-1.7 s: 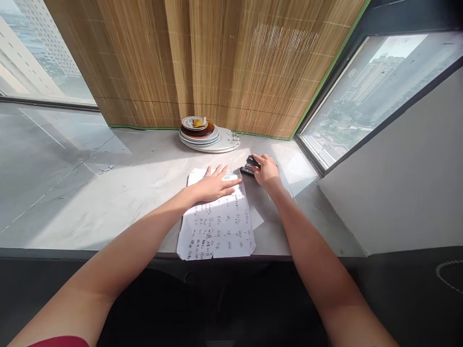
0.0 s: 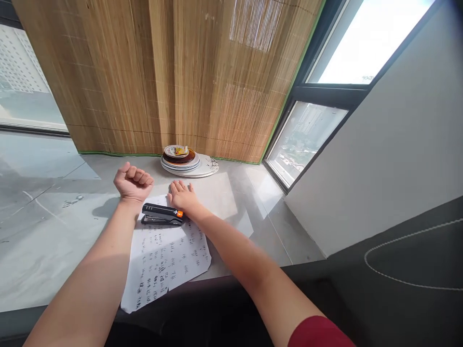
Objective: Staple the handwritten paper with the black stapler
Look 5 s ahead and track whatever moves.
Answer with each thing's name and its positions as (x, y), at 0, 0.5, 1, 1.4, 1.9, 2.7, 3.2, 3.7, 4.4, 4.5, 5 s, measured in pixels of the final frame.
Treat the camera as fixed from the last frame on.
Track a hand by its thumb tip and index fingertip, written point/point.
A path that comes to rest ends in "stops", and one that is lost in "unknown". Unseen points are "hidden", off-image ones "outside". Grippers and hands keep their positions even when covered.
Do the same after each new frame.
black stapler: (163, 215) (163, 215) (163, 215) (200, 213) (205, 212) (205, 212) (205, 212) (214, 186) (213, 186) (213, 186) (231, 173)
handwritten white paper: (165, 251) (179, 248) (215, 233) stops
left hand: (130, 165)/(129, 182) (161, 171)/(150, 187) (197, 203)/(202, 203) (200, 203)/(202, 202) (200, 202)/(201, 201) (193, 198)/(199, 199) (192, 198)/(198, 200) (189, 186)/(193, 184) (197, 189)/(198, 190) (199, 189)/(200, 190) (202, 199)/(206, 200)
right hand: (168, 197)/(170, 186) (187, 198)/(190, 186) (227, 177)/(221, 181) (205, 222)/(197, 210) (223, 191)/(223, 201) (222, 210)/(237, 207) (216, 203)/(223, 203) (214, 197)/(212, 191) (219, 192)/(211, 187) (219, 192)/(211, 186) (228, 181)/(227, 173)

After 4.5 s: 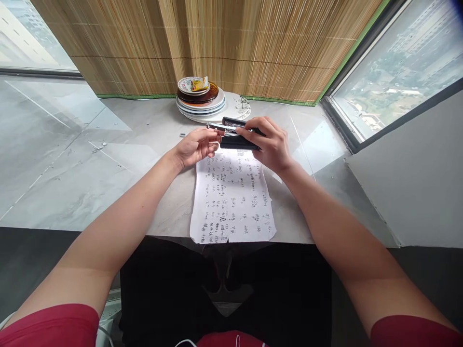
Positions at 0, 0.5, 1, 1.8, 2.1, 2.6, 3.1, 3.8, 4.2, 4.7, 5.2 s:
black stapler: (239, 133) (268, 112) (223, 172) (220, 173) (220, 173) (220, 173) (221, 168) (236, 142) stops
small strip of staples: (182, 135) (182, 135) (182, 135) (182, 135) (185, 133) (192, 128) (200, 122) hidden hidden hidden hidden
small strip of staples: hidden hidden hidden (226, 142) (265, 129) (265, 136) (265, 136) hidden hidden hidden hidden
left hand: (219, 134)/(221, 137) (224, 149)/(230, 151) (215, 130)/(215, 133) (230, 145)/(223, 135) (193, 132)/(198, 127) (187, 135)/(191, 132) (203, 116)/(204, 120) (223, 141)/(221, 129) (221, 143)/(224, 136) (223, 144)/(224, 141) (222, 145)/(224, 142)
right hand: (246, 139)/(236, 130) (262, 123)/(262, 110) (227, 179)/(225, 172) (227, 144)/(225, 147) (264, 128)/(262, 132) (263, 130)/(263, 132) (225, 171)/(218, 162) (237, 149)/(237, 142) stops

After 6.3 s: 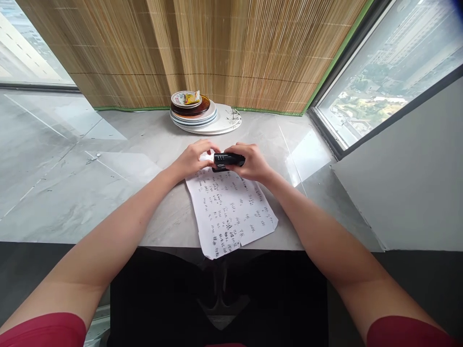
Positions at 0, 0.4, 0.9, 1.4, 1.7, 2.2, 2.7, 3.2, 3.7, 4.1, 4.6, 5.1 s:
black stapler: (229, 161) (258, 140) (249, 153) (239, 154) (239, 154) (237, 156) (250, 150) (242, 142) (249, 172) (237, 176) stops
handwritten white paper: (230, 206) (202, 196) (203, 203) (214, 205) (214, 205) (214, 205) (214, 205) (214, 205) (250, 199) (253, 196) (175, 207) (237, 199)
left hand: (219, 161)/(221, 154) (212, 160)/(219, 156) (227, 181)/(237, 166) (232, 183)/(240, 168) (232, 183)/(241, 168) (233, 183)/(240, 169) (232, 184)/(240, 167) (196, 143)/(206, 142) (191, 140)/(201, 140) (184, 133)/(189, 135) (98, 115)/(110, 137) (182, 135)/(179, 144)
right hand: (228, 166)/(225, 158) (253, 146)/(255, 139) (241, 158)/(240, 151) (233, 156)/(226, 153) (232, 156)/(226, 154) (230, 157)/(228, 160) (244, 154)/(241, 150) (237, 150)/(243, 152) (245, 171)/(256, 176) (244, 152)/(244, 146) (161, 159)/(170, 155) (230, 157)/(229, 146)

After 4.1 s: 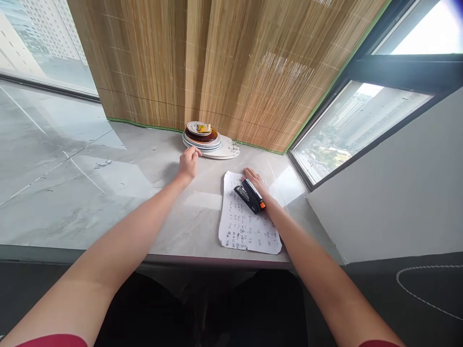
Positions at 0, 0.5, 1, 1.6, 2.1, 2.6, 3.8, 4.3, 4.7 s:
black stapler: (250, 196) (250, 196) (250, 196) (250, 196) (229, 185) (234, 189) (234, 189) (238, 172) (234, 169)
handwritten white paper: (248, 214) (181, 218) (238, 214) (241, 212) (242, 215) (243, 211) stops
left hand: (196, 153)/(200, 156) (133, 129)/(136, 148) (196, 155)/(193, 162) (219, 179)/(222, 178) (216, 178)/(216, 177) (215, 177)/(218, 177) (211, 172)/(215, 167) (214, 154)/(215, 163) (219, 159)/(221, 171)
right hand: (242, 175)/(242, 170) (173, 172)/(178, 170) (231, 177)/(230, 168) (233, 173)/(237, 177) (229, 191)/(229, 183) (246, 184)/(249, 183) (246, 185)/(241, 179) (237, 182)/(235, 177) (235, 179)/(231, 166)

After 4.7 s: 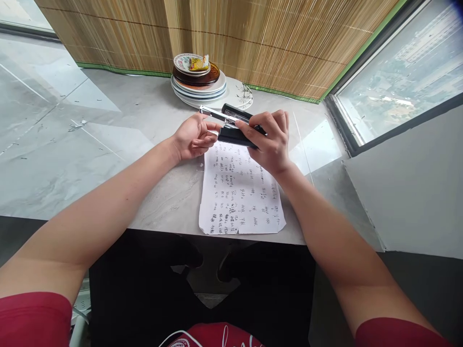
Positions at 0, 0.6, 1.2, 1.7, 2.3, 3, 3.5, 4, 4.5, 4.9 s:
black stapler: (239, 126) (235, 129) (247, 126) (234, 166) (235, 167) (235, 167) (235, 167) (235, 159) (243, 140) (242, 140)
left hand: (215, 112)/(219, 131) (214, 116)/(213, 131) (214, 115)/(213, 130) (229, 126)/(229, 128) (228, 126)/(224, 109) (198, 126)/(198, 128) (193, 128)/(194, 126) (209, 121)/(207, 118) (225, 129)/(217, 125) (228, 144)/(225, 135)
right hand: (238, 140)/(233, 122) (238, 140)/(229, 128) (241, 139)/(236, 121) (237, 168)/(234, 163) (240, 137)/(232, 134) (270, 131)/(267, 131) (267, 124)/(264, 124) (233, 164)/(233, 157) (240, 145)/(245, 142) (240, 144)/(246, 141)

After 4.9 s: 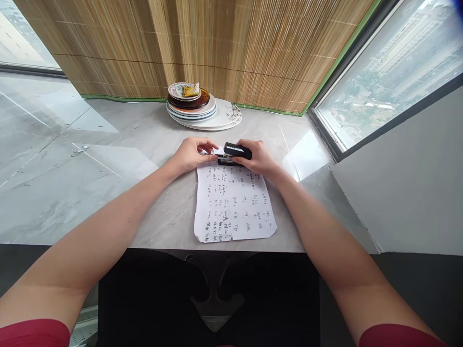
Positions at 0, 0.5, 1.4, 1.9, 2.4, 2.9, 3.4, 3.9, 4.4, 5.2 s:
black stapler: (235, 153) (235, 154) (241, 153) (239, 149) (251, 146) (245, 151) (238, 150) (237, 152) (232, 155) (215, 171)
handwritten white paper: (232, 197) (232, 197) (232, 197) (232, 197) (212, 196) (207, 204) stops
left hand: (221, 158)/(218, 151) (220, 159)/(217, 153) (218, 157)/(214, 152) (220, 162)/(227, 141) (219, 167)/(226, 156) (223, 181)/(236, 166) (224, 182)/(237, 167) (225, 182)/(237, 167) (224, 182)/(236, 168) (196, 137)/(203, 132)
right hand: (232, 158)/(237, 155) (232, 159)/(236, 155) (237, 159)/(240, 153) (236, 151)/(238, 145) (247, 149)/(246, 140) (238, 154)/(231, 144) (235, 153)/(226, 151) (232, 154)/(224, 152) (231, 155)/(226, 155) (219, 182)/(219, 174)

